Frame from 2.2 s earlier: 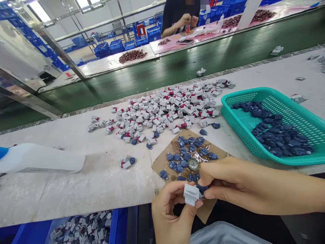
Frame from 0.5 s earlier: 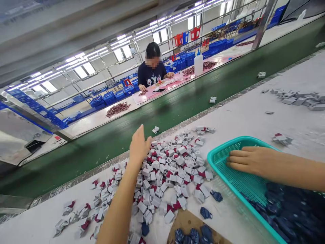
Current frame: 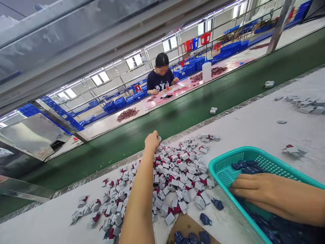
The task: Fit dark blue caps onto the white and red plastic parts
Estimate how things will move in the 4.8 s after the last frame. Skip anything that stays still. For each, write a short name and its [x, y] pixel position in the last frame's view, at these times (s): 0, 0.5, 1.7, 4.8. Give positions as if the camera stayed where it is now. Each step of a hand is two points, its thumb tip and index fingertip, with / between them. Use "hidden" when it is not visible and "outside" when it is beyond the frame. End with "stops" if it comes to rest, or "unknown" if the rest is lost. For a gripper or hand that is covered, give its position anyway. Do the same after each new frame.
white and red plastic part: [159, 139] outside outside hidden
white and red plastic part: [214, 110] [214, 110] [214, 110] [151, 138]
left hand: [161, 138]/[158, 137] [141, 209]/[135, 205] unknown
right hand: [247, 195]/[229, 201] outside outside unknown

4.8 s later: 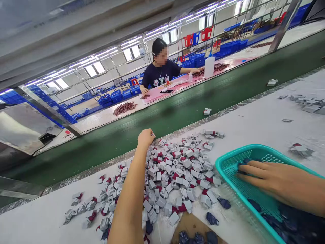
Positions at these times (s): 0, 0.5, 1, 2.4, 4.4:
white and red plastic part: [152, 134] [127, 234] outside hidden hidden
white and red plastic part: [207, 111] [207, 111] [207, 111] [207, 111] [149, 137]
left hand: [155, 135]/[154, 134] outside/[125, 230] outside unknown

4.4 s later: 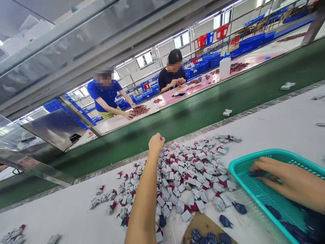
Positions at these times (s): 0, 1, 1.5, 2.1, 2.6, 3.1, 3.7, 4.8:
white and red plastic part: [162, 139] outside outside outside hidden hidden hidden hidden
white and red plastic part: [227, 113] [227, 113] [227, 113] [227, 113] [227, 113] [227, 113] [171, 141] hidden
left hand: [165, 139]/[163, 138] outside unknown
right hand: [258, 171]/[250, 174] outside unknown

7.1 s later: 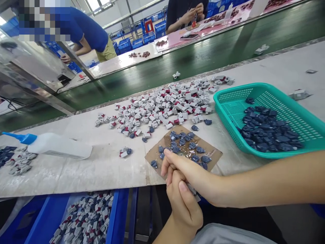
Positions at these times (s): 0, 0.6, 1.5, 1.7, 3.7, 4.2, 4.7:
white and red plastic part: [192, 190] [146, 181] [169, 165] [161, 156] hidden hidden [139, 196]
left hand: [182, 182]/[196, 178] [145, 165]/[153, 173] [152, 149]/[168, 158] [148, 147]/[162, 158] unknown
right hand: [162, 146]/[164, 173] [199, 110]/[193, 120] [136, 99]/[127, 118] [143, 88]/[133, 104] [202, 46]/[200, 50] unknown

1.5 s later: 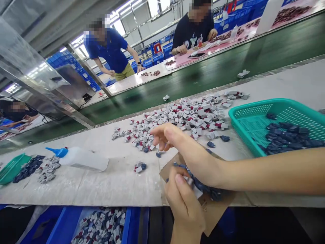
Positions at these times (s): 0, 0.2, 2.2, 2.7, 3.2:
white and red plastic part: [193, 186] [185, 177] hidden hidden [177, 195]
right hand: [162, 125]/[150, 137] [166, 113]/[155, 124] [214, 66]/[213, 69] unknown

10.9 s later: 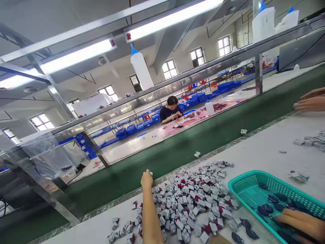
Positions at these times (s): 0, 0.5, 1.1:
white and red plastic part: [151, 174] outside outside
left hand: [154, 169]/[152, 170] outside outside

